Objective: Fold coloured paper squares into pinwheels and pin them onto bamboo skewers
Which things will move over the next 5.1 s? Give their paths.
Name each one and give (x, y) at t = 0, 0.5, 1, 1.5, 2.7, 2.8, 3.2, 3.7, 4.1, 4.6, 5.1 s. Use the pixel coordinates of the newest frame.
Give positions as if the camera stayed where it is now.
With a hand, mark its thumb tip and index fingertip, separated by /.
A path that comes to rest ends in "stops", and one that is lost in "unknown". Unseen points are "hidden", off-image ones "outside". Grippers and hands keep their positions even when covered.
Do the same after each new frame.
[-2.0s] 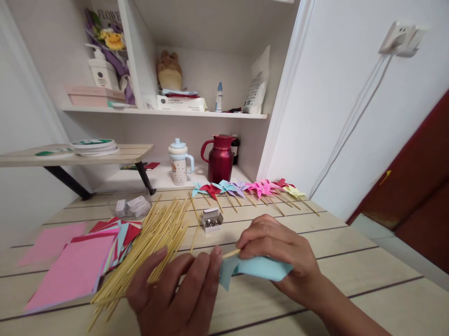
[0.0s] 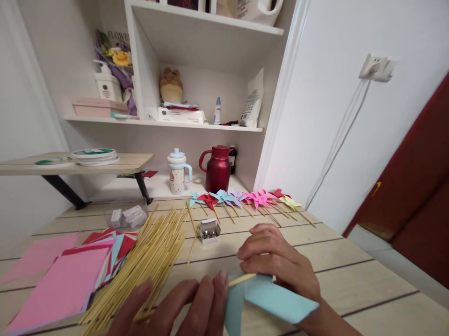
light blue paper pinwheel on a skewer: (258, 293) (257, 292) (249, 280) (244, 258) (204, 222) (200, 222) (194, 222) (194, 222) (199, 222) (198, 222) (188, 220)
right hand: (250, 281)/(242, 274) (242, 266)/(240, 276) (246, 268)/(237, 269) (244, 245)/(239, 249) (214, 270)/(218, 282) (212, 282)/(212, 286) (208, 288)/(207, 285) (207, 291)/(201, 293) (206, 328)/(205, 309) (205, 295)/(211, 307) (207, 287)/(206, 302)

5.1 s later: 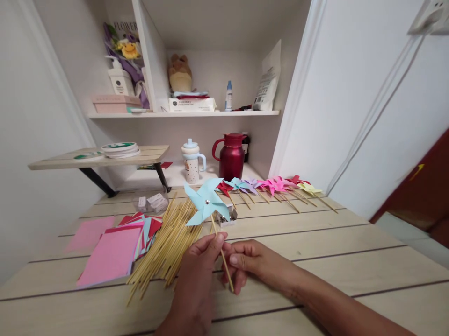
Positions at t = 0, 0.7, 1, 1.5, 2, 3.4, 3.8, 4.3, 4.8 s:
light blue paper pinwheel on a skewer: (208, 203) (209, 203) (207, 190) (249, 169) (275, 167) (292, 182) stops
left hand: (229, 235)/(234, 243) (226, 232)/(227, 234) (218, 227)/(218, 224) (251, 263)/(253, 266) (250, 263)/(251, 272) (250, 262)/(252, 272) (250, 262)/(251, 272) (249, 264)/(253, 272) (219, 271)/(223, 266)
right hand: (229, 259)/(229, 272) (222, 274)/(229, 269) (228, 250)/(235, 252) (257, 209)/(257, 210) (285, 204)/(287, 201) (319, 208)/(323, 204) (321, 206)/(324, 203) (336, 199)/(331, 198) (261, 258)/(251, 257)

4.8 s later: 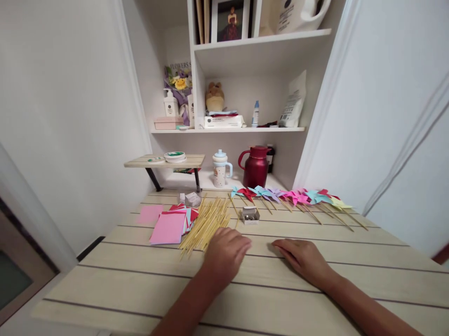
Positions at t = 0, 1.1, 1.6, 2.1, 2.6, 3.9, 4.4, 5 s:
pink paper square with diagonal slits: (168, 228) (172, 226) (172, 228) (171, 230) (171, 229) (245, 213) (268, 224) (267, 229)
left hand: (246, 245)/(249, 245) (174, 237)/(175, 222) (170, 237)/(175, 224) (167, 245)/(173, 225) (163, 244)/(173, 224) (240, 225)/(247, 221) (258, 232)/(266, 227) (235, 212)/(235, 211)
right hand: (279, 249)/(271, 248) (277, 247)/(272, 249) (277, 247)/(273, 249) (277, 248)/(273, 249) (277, 247)/(273, 249) (267, 200)/(250, 209) (277, 212)/(277, 201) (276, 215)/(271, 208)

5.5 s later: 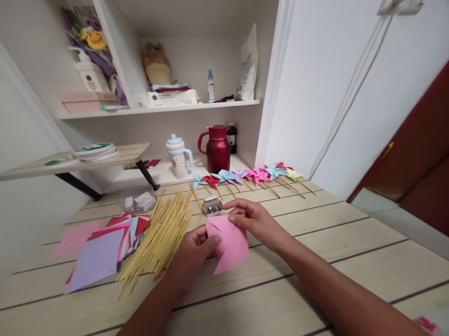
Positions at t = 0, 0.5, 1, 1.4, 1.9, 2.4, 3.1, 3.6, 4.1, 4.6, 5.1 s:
pink paper square with diagonal slits: (227, 242) (212, 222) (213, 221) (212, 218) (204, 222) (197, 221) (205, 220) (208, 218) (209, 217) (207, 217) (217, 222)
left hand: (224, 237)/(223, 234) (203, 222)/(206, 228) (200, 220)/(206, 227) (202, 219)/(211, 212) (196, 217)/(202, 210) (190, 216)/(195, 206) (196, 218)/(204, 207) (206, 222)/(213, 222) (211, 225)/(216, 217) (217, 228)/(217, 216) (220, 232)/(222, 225)
right hand: (228, 217)/(223, 211) (227, 218)/(224, 200) (226, 220)/(224, 203) (227, 217)/(226, 201) (224, 221)/(223, 202) (222, 236)/(211, 224) (216, 236)/(215, 239) (220, 226)/(220, 230) (223, 224)/(223, 229) (222, 228)/(222, 233) (226, 218)/(232, 187)

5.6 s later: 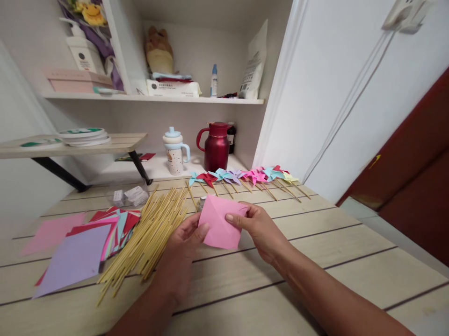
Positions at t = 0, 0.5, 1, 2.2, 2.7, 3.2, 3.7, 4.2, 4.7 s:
left hand: (209, 222)/(211, 211) (218, 224)/(228, 216) (218, 227)/(229, 219) (220, 229)/(226, 222) (217, 229)/(222, 226) (219, 229)/(221, 229) (219, 231)/(218, 235) (219, 227)/(221, 220) (216, 227)/(220, 229)
right hand: (227, 217)/(226, 215) (229, 211)/(226, 204) (229, 213)/(232, 212) (227, 215)/(233, 217) (225, 218)/(232, 221) (224, 217)/(227, 221) (221, 222)/(225, 224) (224, 218)/(226, 221) (221, 221)/(222, 224)

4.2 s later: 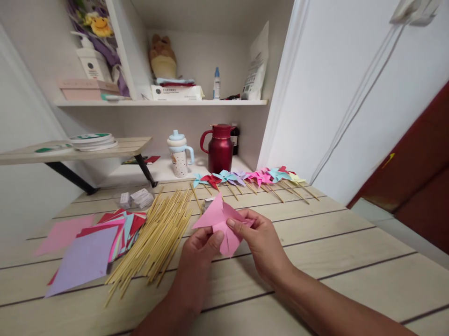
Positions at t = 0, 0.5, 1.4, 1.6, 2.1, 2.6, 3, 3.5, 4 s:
pink paper square with diagonal slits: (222, 224) (220, 224) (197, 218) (201, 216) (206, 223) (206, 221) (205, 223) (205, 220) (208, 218)
left hand: (224, 230)/(226, 222) (221, 229)/(225, 231) (196, 218)/(197, 229) (198, 219)/(202, 227) (203, 223)/(210, 226) (207, 226)/(210, 235) (205, 224)/(209, 232) (207, 226)/(210, 232) (210, 228)/(211, 232)
right hand: (229, 220)/(231, 223) (226, 224)/(227, 226) (230, 220)/(226, 205) (226, 232)/(221, 208) (224, 238)/(208, 230) (218, 240)/(218, 234) (219, 243)/(213, 234) (221, 230)/(224, 236) (221, 232)/(229, 241)

